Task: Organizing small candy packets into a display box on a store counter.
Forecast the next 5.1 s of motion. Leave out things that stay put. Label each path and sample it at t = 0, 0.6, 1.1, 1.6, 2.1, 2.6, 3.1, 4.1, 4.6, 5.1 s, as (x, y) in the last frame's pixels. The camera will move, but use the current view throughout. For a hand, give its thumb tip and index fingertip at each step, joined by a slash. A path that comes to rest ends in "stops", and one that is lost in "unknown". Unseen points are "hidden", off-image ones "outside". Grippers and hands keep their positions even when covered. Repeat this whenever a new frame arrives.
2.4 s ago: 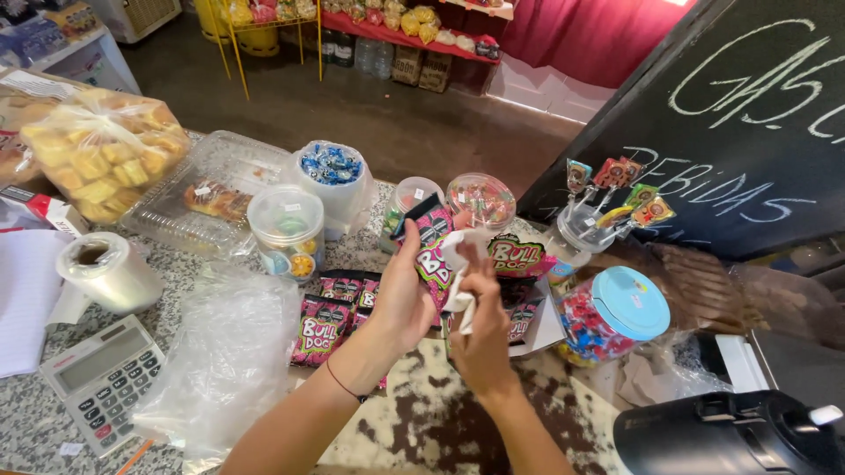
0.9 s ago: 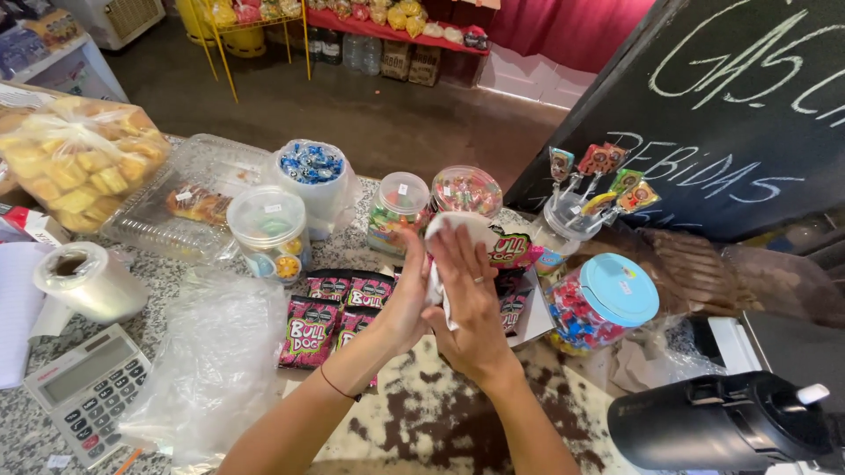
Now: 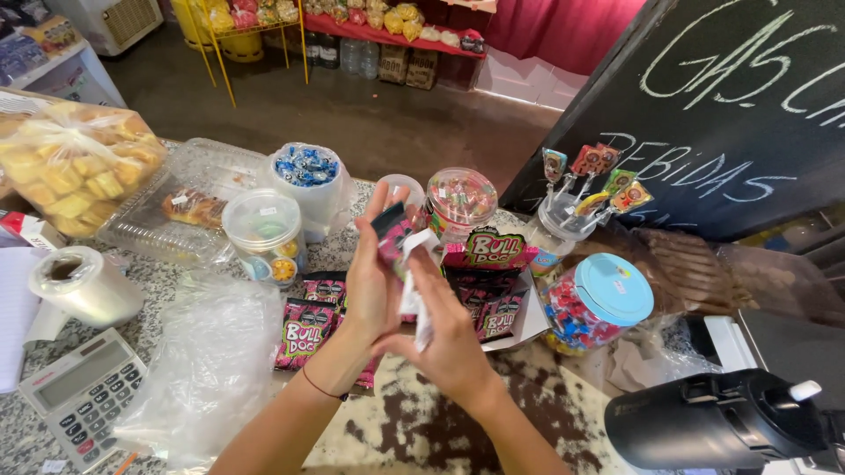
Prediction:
white wiping cloth: (416, 274) (484, 278) (420, 274) (473, 242) (456, 244) (539, 296) (547, 302) (515, 290) (530, 281) (551, 274)
pink Bull Dog candy packet: (395, 241) (430, 257) (398, 229) (423, 249) (432, 274) (444, 265) (514, 280) hidden hidden hidden
left hand: (358, 220)/(384, 185) (434, 217)/(459, 219) (368, 202)/(431, 204) (401, 217)/(435, 235) (425, 234)/(469, 254) (428, 247)/(470, 250) (497, 285)/(497, 236) (461, 288)/(467, 293) (405, 280)/(396, 267) (403, 283)/(381, 272)
right hand: (374, 343)/(412, 258) (437, 282)/(453, 277) (399, 302)/(392, 276) (468, 264)/(472, 221) (437, 284)/(439, 231) (510, 285)/(492, 262) (513, 310)/(519, 287) (514, 294)/(518, 288) (532, 307)/(515, 248) (546, 258)/(539, 260)

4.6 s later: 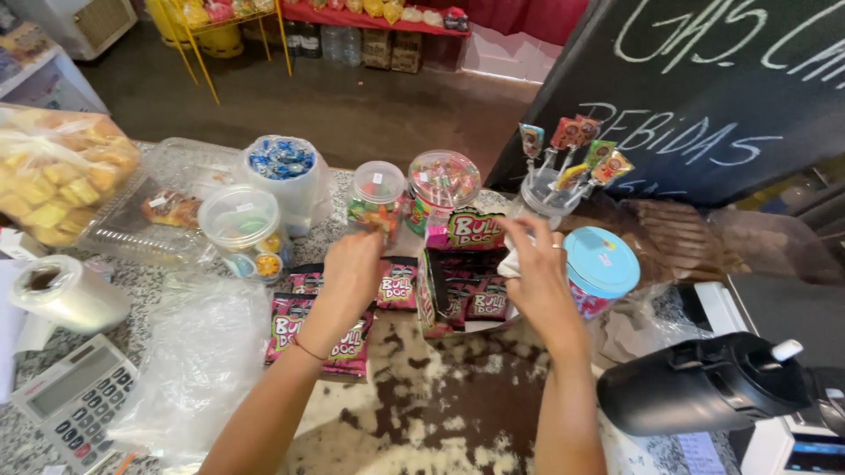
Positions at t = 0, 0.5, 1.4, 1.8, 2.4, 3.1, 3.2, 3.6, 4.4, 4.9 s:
white wiping cloth: (511, 260) (525, 252) (415, 256) (404, 249) (406, 260) (396, 261) (417, 244) (395, 261) (444, 253) (371, 262)
pink Bull Dog candy packet: (397, 284) (397, 284) (397, 237) (389, 243) (388, 244) (348, 225) (345, 221) (362, 219) (372, 235) (345, 212)
left hand: (390, 268)/(380, 255) (391, 271)/(368, 261) (397, 229)/(412, 227) (388, 226)/(410, 228) (374, 227)/(397, 218) (313, 198)/(370, 186) (305, 198)/(361, 183) (330, 211)/(376, 189) (355, 204)/(397, 204) (339, 209)/(388, 208)
right hand: (515, 286)/(494, 228) (520, 235)/(512, 238) (412, 254)/(401, 231) (407, 259)/(388, 226) (412, 262)/(392, 224) (401, 271)/(381, 254) (433, 246)/(418, 234) (388, 283)/(395, 236) (445, 246)/(447, 232) (370, 288)/(356, 259)

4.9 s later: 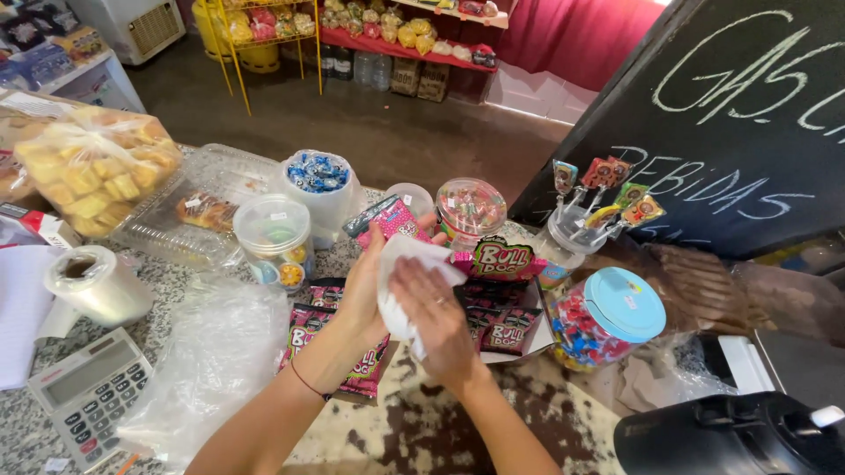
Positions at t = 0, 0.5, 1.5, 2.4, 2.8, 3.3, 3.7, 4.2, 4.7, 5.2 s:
white wiping cloth: (407, 280) (436, 266) (435, 305) (539, 316) (512, 321) (502, 323) (517, 288) (471, 276) (487, 276) (435, 280)
pink Bull Dog candy packet: (387, 228) (404, 242) (421, 251) (510, 325) hidden hidden hidden hidden hidden hidden
pink Bull Dog candy packet: (373, 298) (373, 298) (373, 298) (373, 298) (373, 298) (378, 301) (394, 301) (437, 280) (442, 285) (429, 287)
left hand: (377, 225)/(423, 228) (395, 230)/(434, 242) (389, 224)/(442, 239) (471, 290)/(476, 251) (378, 285)/(376, 275) (362, 288)/(361, 284) (382, 284)/(384, 285) (424, 246)/(423, 256) (417, 243)/(436, 240) (408, 236)/(436, 240)
right hand: (403, 306)/(393, 275) (436, 290)/(426, 249) (429, 322)/(420, 291) (549, 325)/(520, 311) (508, 343)/(506, 327) (517, 337)/(502, 333) (531, 298)/(499, 262) (452, 284)/(462, 238) (447, 280)/(465, 254) (441, 297)/(429, 256)

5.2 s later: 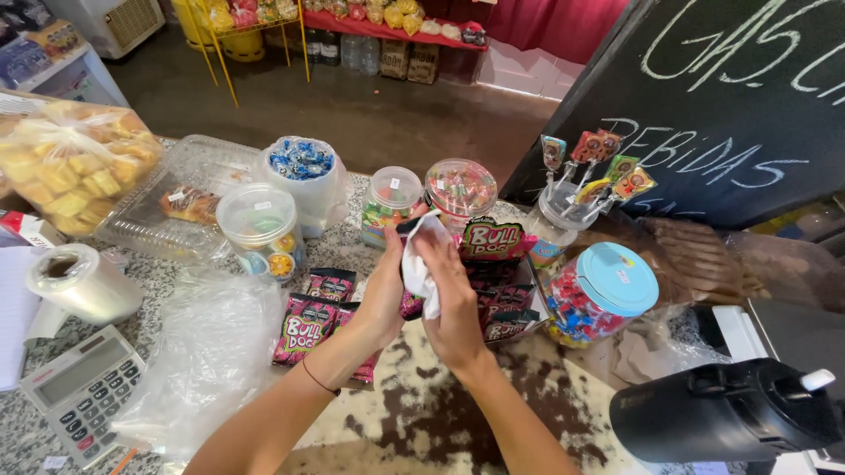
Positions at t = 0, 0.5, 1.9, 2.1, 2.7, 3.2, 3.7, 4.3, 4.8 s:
white wiping cloth: (421, 264) (412, 259) (452, 255) (438, 272) (460, 269) (445, 276) (399, 272) (428, 256) (407, 264)
pink Bull Dog candy packet: (411, 270) (404, 277) (355, 225) (373, 238) (411, 240) (377, 228) (402, 217) (409, 241) (431, 219)
left hand: (390, 220)/(421, 223) (410, 216)/(443, 224) (312, 189)/(351, 165) (335, 204)/(368, 180) (408, 235)/(418, 229) (371, 204)/(394, 202) (370, 213)/(428, 224) (404, 225)/(449, 228) (383, 212)/(440, 223)
right hand: (428, 280)/(413, 240) (422, 283)/(408, 237) (452, 265)/(443, 238) (428, 278)/(426, 238) (428, 268)/(442, 250) (435, 267)/(440, 253) (376, 324)/(381, 254) (401, 297)/(419, 227) (378, 311)/(390, 243)

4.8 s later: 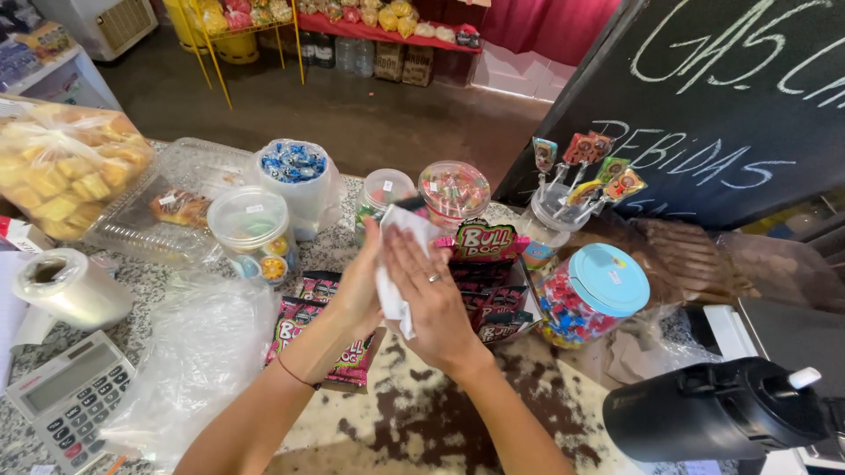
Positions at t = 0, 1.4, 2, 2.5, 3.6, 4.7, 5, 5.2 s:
white wiping cloth: (399, 267) (522, 315) (482, 326) (471, 325) (509, 322) (528, 324) (523, 292) (530, 280)
pink Bull Dog candy packet: (416, 222) (481, 301) (464, 306) (458, 312) hidden hidden hidden hidden
left hand: (374, 215)/(432, 225) (470, 303)/(473, 266) (445, 306)/(451, 293) (452, 317)/(442, 316) (481, 352)/(452, 332) (421, 319)/(401, 319) (371, 342)/(330, 326) (371, 351)/(343, 324)
right hand: (369, 314)/(381, 246) (519, 318)/(504, 296) (480, 324)/(475, 311) (474, 325)/(456, 306) (504, 329)/(523, 277) (488, 334)/(525, 264) (529, 318)/(537, 244) (532, 300)/(532, 245)

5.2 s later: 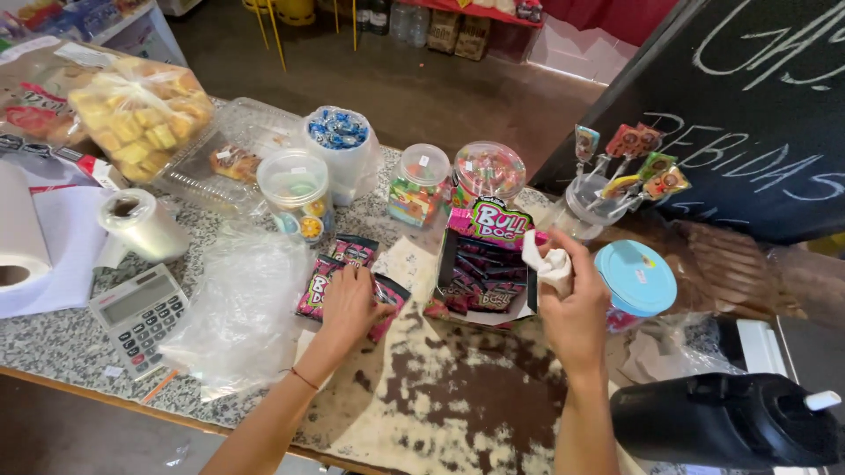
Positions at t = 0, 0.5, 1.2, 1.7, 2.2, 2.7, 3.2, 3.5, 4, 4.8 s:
white wiping cloth: (549, 265) (567, 245) (483, 238) (460, 241) (486, 232) (451, 245) (512, 229) (482, 252) (525, 236) (508, 229)
pink Bull Dog candy packet: (380, 303) (379, 288) (463, 232) (466, 229) (469, 226) (443, 196) (457, 206) (461, 195) (463, 197) (471, 206)
left hand: (391, 315)/(368, 286) (397, 290)/(384, 280) (462, 187)/(491, 201) (449, 180)/(488, 199) (477, 187)/(487, 201) (403, 165)/(451, 151) (410, 166)/(453, 157) (463, 189)/(476, 174) (466, 183)/(482, 171) (447, 181)/(484, 181)
right hand: (548, 285)/(556, 231) (555, 255)/(566, 237) (479, 255)/(472, 217) (456, 260)/(450, 213) (477, 247)/(490, 198) (441, 273)/(426, 230) (506, 254)/(511, 203) (472, 257)/(481, 225) (516, 234)/(528, 220) (480, 244)/(509, 196)

